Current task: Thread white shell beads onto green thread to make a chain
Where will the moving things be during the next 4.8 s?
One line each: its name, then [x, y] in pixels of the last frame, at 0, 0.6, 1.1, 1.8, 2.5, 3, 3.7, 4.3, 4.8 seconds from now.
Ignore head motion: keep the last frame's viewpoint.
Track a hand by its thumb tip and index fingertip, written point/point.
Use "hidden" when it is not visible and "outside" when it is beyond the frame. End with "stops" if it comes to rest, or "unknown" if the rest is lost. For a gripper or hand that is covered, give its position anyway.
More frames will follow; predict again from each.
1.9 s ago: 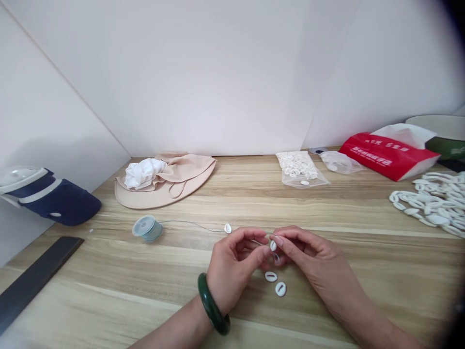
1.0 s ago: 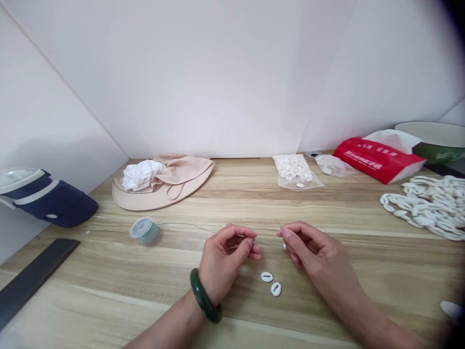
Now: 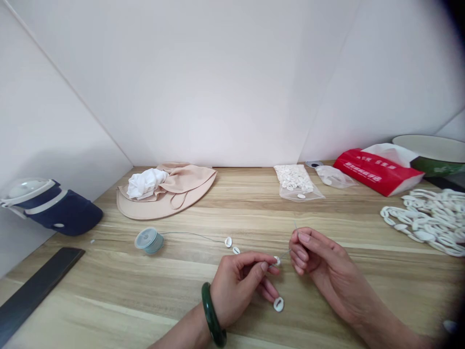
thin green thread: [207, 238] [208, 238] [205, 243] stops
white cowrie shell bead: [277, 261] [273, 259] [268, 255] [269, 258] [270, 261] [264, 260] [260, 253] [263, 260] [260, 251]
left hand: [274, 263]/[281, 264] [266, 259]/[272, 261] [261, 254]/[265, 253] [260, 256]/[266, 256] [270, 267]/[277, 257] [262, 257]/[264, 244] [266, 258]/[265, 254] [266, 258]/[267, 263] [263, 252]/[264, 246]
right hand: [299, 235]/[295, 242] [296, 235]/[293, 245] [295, 236]/[290, 247] [268, 266]/[269, 270] [278, 249]/[281, 261] [267, 261]/[260, 260] [270, 259]/[270, 264] [268, 266]/[265, 264] [274, 253]/[276, 258]

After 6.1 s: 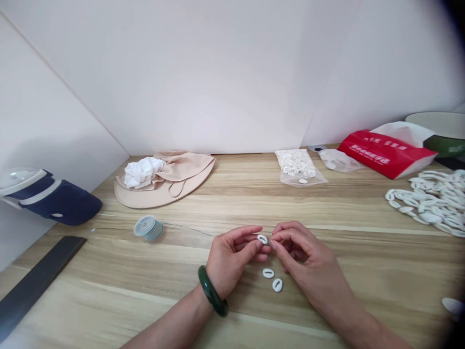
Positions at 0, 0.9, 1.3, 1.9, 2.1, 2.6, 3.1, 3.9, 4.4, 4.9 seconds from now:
thin green thread: [205, 233] [206, 233] [206, 233] [207, 233] [205, 233] [204, 233] [206, 235] [203, 232] [194, 225] [257, 231]
white cowrie shell bead: [262, 239] [263, 239] [264, 241] [269, 247] [273, 245] [270, 250] [267, 256] [268, 236] [253, 244] [240, 238]
left hand: [266, 242]/[263, 230] [267, 242]/[264, 232] [269, 245]/[266, 234] [264, 240]/[266, 244] [251, 229]/[254, 232] [259, 240]/[269, 242] [277, 265]/[283, 233] [252, 243]/[263, 240] [243, 245]/[249, 232] [238, 242]/[246, 245]
right hand: [273, 242]/[273, 248] [273, 243]/[273, 250] [275, 244]/[272, 250] [270, 250]/[268, 246] [273, 247]/[272, 244] [265, 247]/[261, 249] [286, 229]/[283, 235] [300, 215]/[302, 222] [286, 227]/[288, 233] [309, 213]/[308, 220]

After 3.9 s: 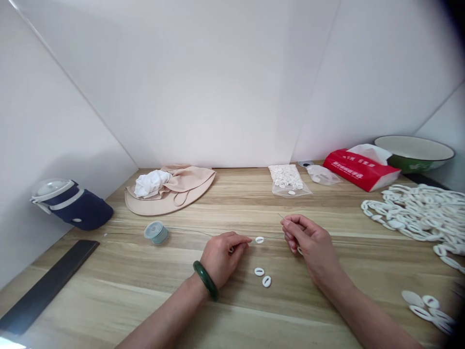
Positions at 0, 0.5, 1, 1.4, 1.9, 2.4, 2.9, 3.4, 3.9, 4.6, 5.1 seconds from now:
thin green thread: [205, 234] [197, 228] [249, 233] [245, 239] [208, 230] stops
white cowrie shell bead: [259, 239] [248, 247] [236, 242] [227, 238] stops
white cowrie shell bead: [259, 271] [259, 271] [259, 271] [262, 273] [260, 241] [258, 239] [253, 234] [255, 236] [257, 239] [259, 242] [259, 245]
left hand: [245, 243]/[255, 242] [238, 246]/[244, 236] [234, 244]/[241, 247] [261, 274]/[269, 275] [262, 239]/[267, 240] [260, 240]/[261, 236] [256, 237]/[255, 233] [258, 239]/[258, 234] [259, 242]/[261, 236] [255, 239]/[262, 240] [259, 242]/[266, 242]
right hand: [283, 220]/[286, 226] [271, 229]/[275, 235] [289, 218]/[290, 223] [288, 217]/[289, 222] [266, 234]/[266, 238] [264, 236]/[264, 241] [267, 238]/[269, 244] [265, 240]/[266, 246] [262, 241]/[258, 242] [261, 243]/[261, 242] [264, 245]/[260, 245]

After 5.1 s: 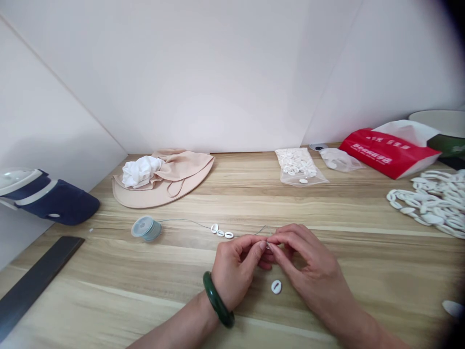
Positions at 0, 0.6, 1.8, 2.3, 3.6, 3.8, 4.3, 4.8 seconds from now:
thin green thread: [205, 226] [204, 226] [204, 226] [204, 225] [204, 226] [204, 227] [251, 234] [243, 233]
white cowrie shell bead: [229, 235] [229, 235] [229, 235] [229, 235] [229, 235] [229, 235] [239, 238] [250, 242]
white cowrie shell bead: [267, 245] [277, 251] [267, 241] [265, 239] [266, 242] [267, 245] [273, 243] [257, 240]
white cowrie shell bead: [214, 228] [214, 228] [214, 228] [214, 228] [214, 228] [214, 228] [221, 232] [228, 238]
left hand: [269, 244]/[277, 243] [280, 255]/[282, 252] [271, 245]/[272, 240] [270, 243]/[271, 239] [268, 242]/[274, 241] [266, 241]/[275, 243] [238, 218]/[244, 225] [211, 209]/[216, 210]
right hand: [275, 246]/[270, 248] [286, 232]/[287, 236] [275, 242]/[273, 248] [275, 242]/[271, 245] [272, 246]/[269, 248] [269, 250]/[267, 243] [276, 247]/[271, 243] [279, 239]/[273, 235]

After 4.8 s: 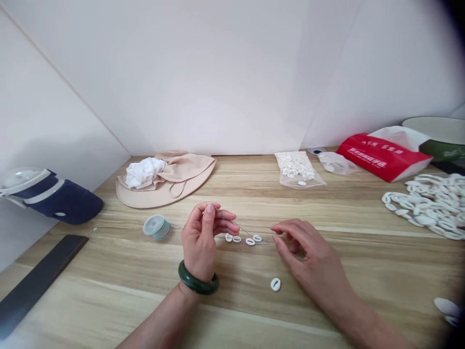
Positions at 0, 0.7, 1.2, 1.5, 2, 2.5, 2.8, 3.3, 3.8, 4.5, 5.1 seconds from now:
thin green thread: [243, 231] [202, 232] [206, 235] stops
white cowrie shell bead: [275, 284] [271, 255] [262, 255] [259, 252] [258, 249] [257, 245] [256, 243] [255, 240] [260, 241] [256, 234] [258, 236]
left hand: [214, 208]/[218, 210] [254, 232]/[258, 226] [265, 238]/[264, 244] [263, 243]/[269, 242] [263, 242]/[266, 237] [262, 235]/[268, 234] [264, 239]/[263, 245] [262, 241]/[265, 231] [269, 244]/[265, 230] [256, 233]/[259, 232] [259, 235]/[261, 234]
right hand: [278, 238]/[273, 234] [273, 260]/[265, 247] [267, 258]/[260, 244] [277, 243]/[274, 236] [273, 249]/[262, 247] [274, 244]/[274, 246] [271, 248]/[270, 252] [278, 237]/[277, 242] [273, 241]/[270, 246] [277, 238]/[276, 241] [275, 238]/[275, 244]

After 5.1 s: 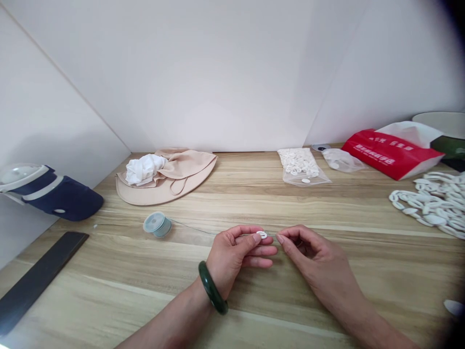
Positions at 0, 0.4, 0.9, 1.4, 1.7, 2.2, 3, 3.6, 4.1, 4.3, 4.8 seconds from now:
white cowrie shell bead: [262, 235] [264, 236] [265, 239] [265, 237] [262, 235] [264, 239] [265, 245] [263, 244] [265, 246] [265, 246] [269, 250]
left hand: [263, 233]/[264, 233] [265, 235]/[266, 235] [268, 240]/[270, 238] [267, 237]/[269, 236] [265, 235]/[266, 233] [270, 241]/[270, 237] [269, 236]/[269, 244] [268, 233]/[269, 241] [268, 234]/[269, 241] [268, 236]/[270, 243] [276, 245]/[275, 248]
right hand: [279, 237]/[279, 243] [277, 240]/[274, 245] [275, 241]/[272, 246] [276, 241]/[273, 242] [276, 240]/[274, 243] [276, 243]/[272, 246] [273, 245]/[269, 248] [280, 242]/[275, 237] [276, 249]/[275, 256] stops

